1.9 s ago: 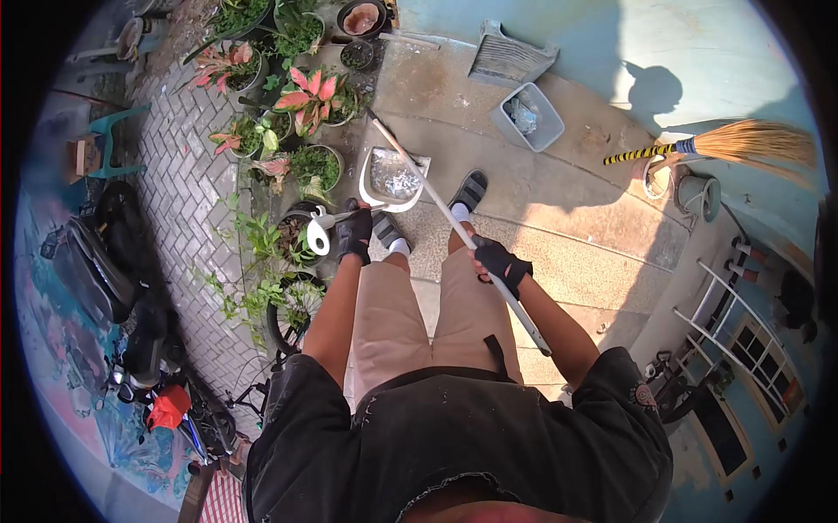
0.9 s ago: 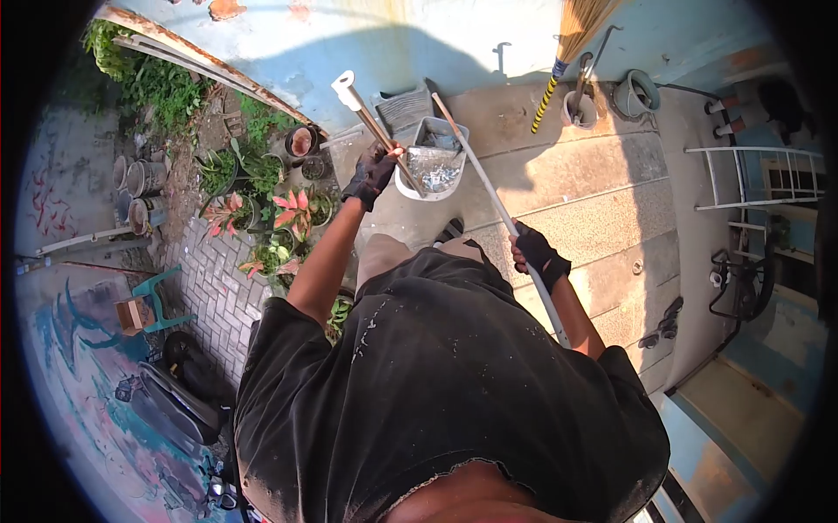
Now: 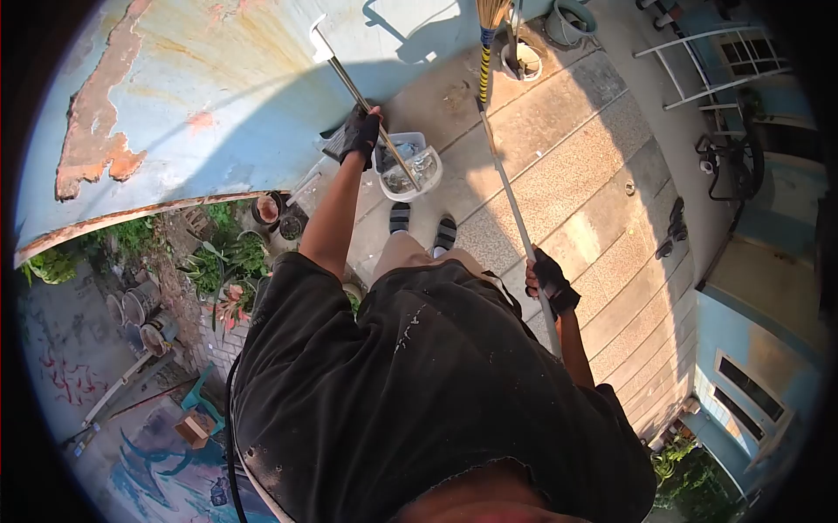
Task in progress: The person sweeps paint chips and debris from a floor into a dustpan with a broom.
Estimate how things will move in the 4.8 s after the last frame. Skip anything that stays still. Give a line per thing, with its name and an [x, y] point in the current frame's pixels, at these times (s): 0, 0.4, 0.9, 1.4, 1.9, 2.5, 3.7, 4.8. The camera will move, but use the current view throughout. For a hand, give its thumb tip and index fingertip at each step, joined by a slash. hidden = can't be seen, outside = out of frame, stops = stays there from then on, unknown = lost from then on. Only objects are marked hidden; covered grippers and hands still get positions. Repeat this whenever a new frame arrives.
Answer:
white long-handled dustpan: [410, 177] [400, 163] [398, 160] [397, 162] [402, 168] [469, 184] [645, 288] [697, 341]
broom with black bristles and orange head: [511, 197] [501, 190] [492, 186] [499, 181] [497, 197] [543, 254] [655, 340] [684, 388]
left hand: [379, 108]/[377, 113] [379, 91]/[376, 94] [381, 87]/[377, 90] [392, 97]/[385, 99] [396, 104]/[390, 107] [466, 159]/[465, 154] [667, 263]/[667, 263] [712, 328]/[712, 328]
right hand: [529, 260]/[528, 247] [511, 258]/[510, 248] [500, 246]/[498, 241] [501, 242]/[495, 251] [495, 251]/[491, 251] [529, 292]/[527, 295] [639, 358]/[634, 358] [672, 398]/[672, 395]

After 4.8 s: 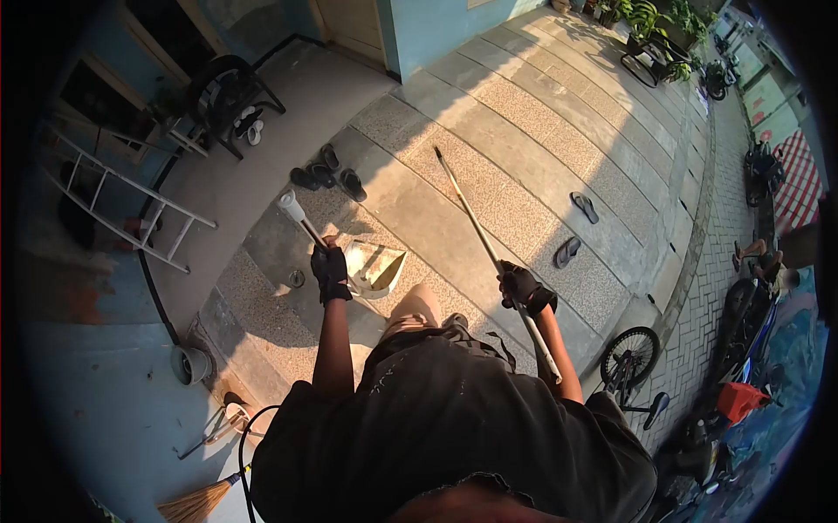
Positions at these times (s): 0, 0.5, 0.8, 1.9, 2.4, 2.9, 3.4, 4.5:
white long-handled dustpan: [371, 269] [407, 152] [420, 100] [377, 21] [347, 12] outside outside outside
broom with black bristles and orange head: [482, 235] [501, 133] [502, 96] [436, 21] [403, 13] outside outside outside
left hand: [332, 244]/[334, 239] [380, 126]/[383, 122] [394, 78]/[397, 77] [358, 14]/[360, 13] [336, 6]/[338, 6] outside outside outside
right hand: [503, 277]/[498, 276] [513, 164]/[509, 162] [514, 120]/[511, 121] [449, 26]/[451, 29] [416, 11]/[415, 15] outside outside outside

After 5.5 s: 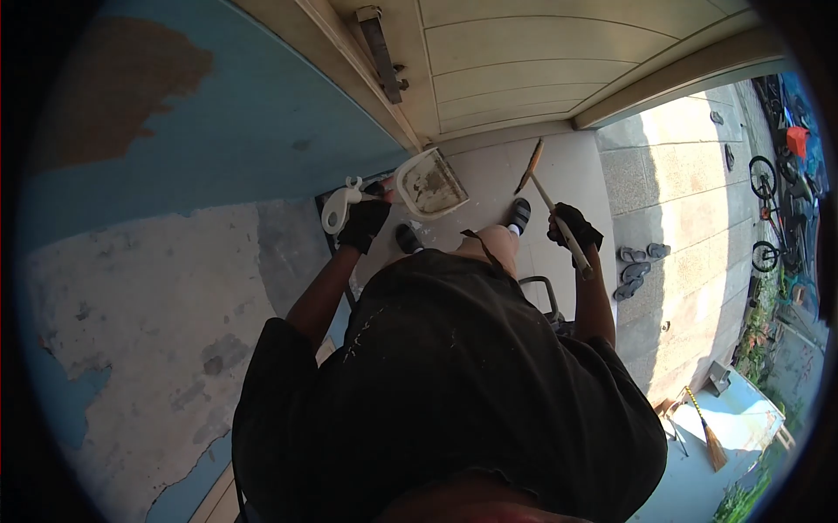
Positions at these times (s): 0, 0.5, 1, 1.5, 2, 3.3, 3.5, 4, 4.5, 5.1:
white long-handled dustpan: [427, 187] [373, 215] [358, 233] [313, 241] [301, 234] [310, 250] [313, 249] [330, 247] [345, 234] [357, 232]
broom with black bristles and orange head: [545, 197] [484, 226] [462, 242] [390, 271] [403, 225] [361, 235] [377, 230] [387, 241] [405, 228] [414, 221]
left hand: [393, 193]/[391, 181] [348, 222]/[348, 215] [334, 254]/[335, 251] [293, 257]/[294, 253] [285, 277]/[284, 275] [300, 295]/[300, 294] [304, 292]/[303, 290] [313, 278]/[306, 274] [327, 261]/[325, 258] [336, 253]/[335, 249]
right hand: [556, 208]/[556, 216] [497, 242]/[498, 246] [484, 252]/[487, 261] [416, 291]/[419, 289] [428, 251]/[427, 246] [375, 239]/[378, 246] [391, 237]/[393, 246] [408, 260]/[409, 270] [418, 247]/[414, 256] [424, 232]/[421, 240]

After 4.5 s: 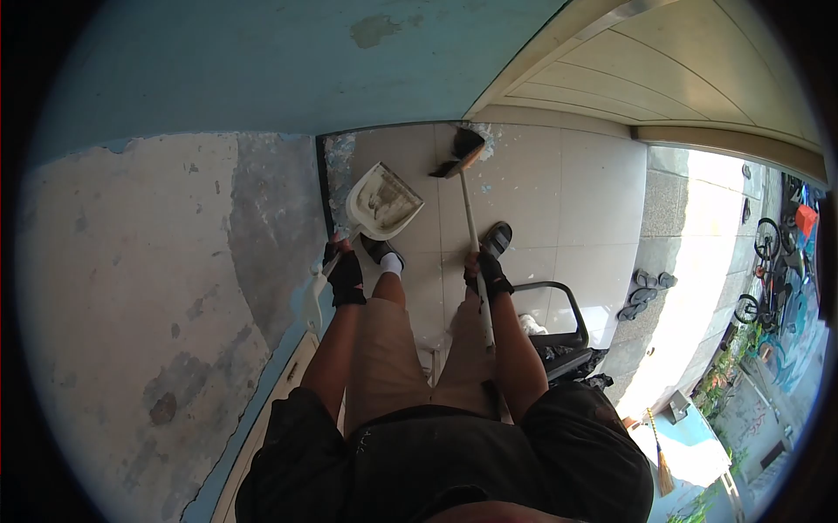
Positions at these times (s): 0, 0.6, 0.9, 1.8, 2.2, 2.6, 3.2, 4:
white long-handled dustpan: [381, 204] [392, 204] [410, 189] [418, 166] [442, 173] stops
broom with black bristles and orange head: [469, 212] [482, 205] [516, 212] [529, 234] [532, 244] [526, 243] [517, 247] [529, 299]
left hand: [345, 240]/[339, 234] [352, 229]/[351, 223] [371, 215]/[371, 207] [365, 177]/[367, 176] [388, 182]/[387, 181] [408, 217]/[402, 224] [606, 446]/[623, 453] [447, 312]/[456, 291]
right hand: [481, 243]/[476, 255] [492, 223]/[488, 234] [527, 252]/[520, 263] [540, 274]/[539, 267] [543, 294]/[545, 276] [536, 307]/[539, 289] [526, 309]/[531, 290] [529, 340]/[518, 344]

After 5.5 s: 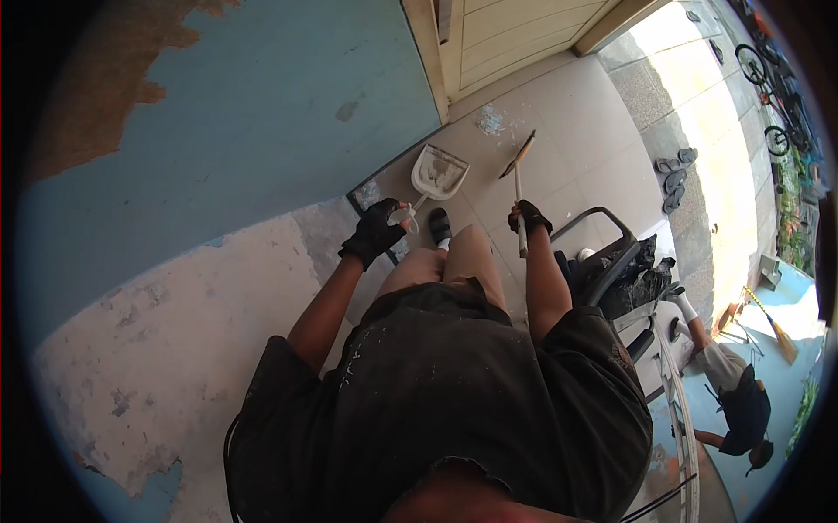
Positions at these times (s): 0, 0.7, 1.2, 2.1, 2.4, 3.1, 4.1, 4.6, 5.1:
broom with black bristles and orange head: [519, 190] [585, 172] [574, 153] [567, 128] [572, 152] [567, 129] [656, 120] [653, 137] [631, 147]
left hand: [408, 224]/[401, 207] [486, 197]/[473, 186] [502, 206]/[490, 194] [541, 202]/[527, 193] [534, 189]/[520, 181] [542, 182]/[530, 174] [591, 132]/[581, 122] [576, 139]/[566, 127] [549, 151]/[539, 140]
right hand: [515, 203]/[514, 203] [590, 178]/[592, 182] [592, 167]/[592, 169] [587, 147]/[589, 148] [598, 161]/[602, 164] [592, 141]/[595, 145] [664, 137]/[668, 144] [656, 148]/[659, 151] [640, 166]/[642, 171]

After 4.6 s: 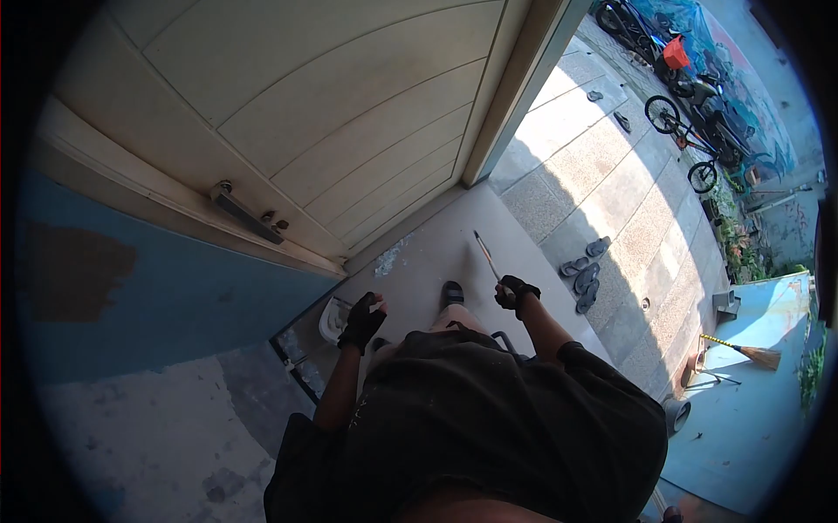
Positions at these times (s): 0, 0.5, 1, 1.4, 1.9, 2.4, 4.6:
white long-handled dustpan: [334, 322] [334, 322] [340, 325] [339, 326] [336, 327] [344, 318] [357, 307]
broom with black bristles and orange head: [495, 271] [463, 292] [468, 283] [456, 292] [443, 307] [440, 291] [394, 299]
left hand: [385, 307]/[379, 297] [367, 320]/[362, 310] [330, 342]/[318, 332] [300, 368]/[284, 364] [297, 366]/[292, 367] [297, 346]/[296, 350] [355, 370]/[355, 359]
right hand: [500, 280]/[502, 283] [476, 307]/[475, 312] [473, 298]/[474, 303] [464, 307]/[466, 315] [452, 320]/[452, 325] [448, 307]/[448, 313] [377, 329]/[369, 338]

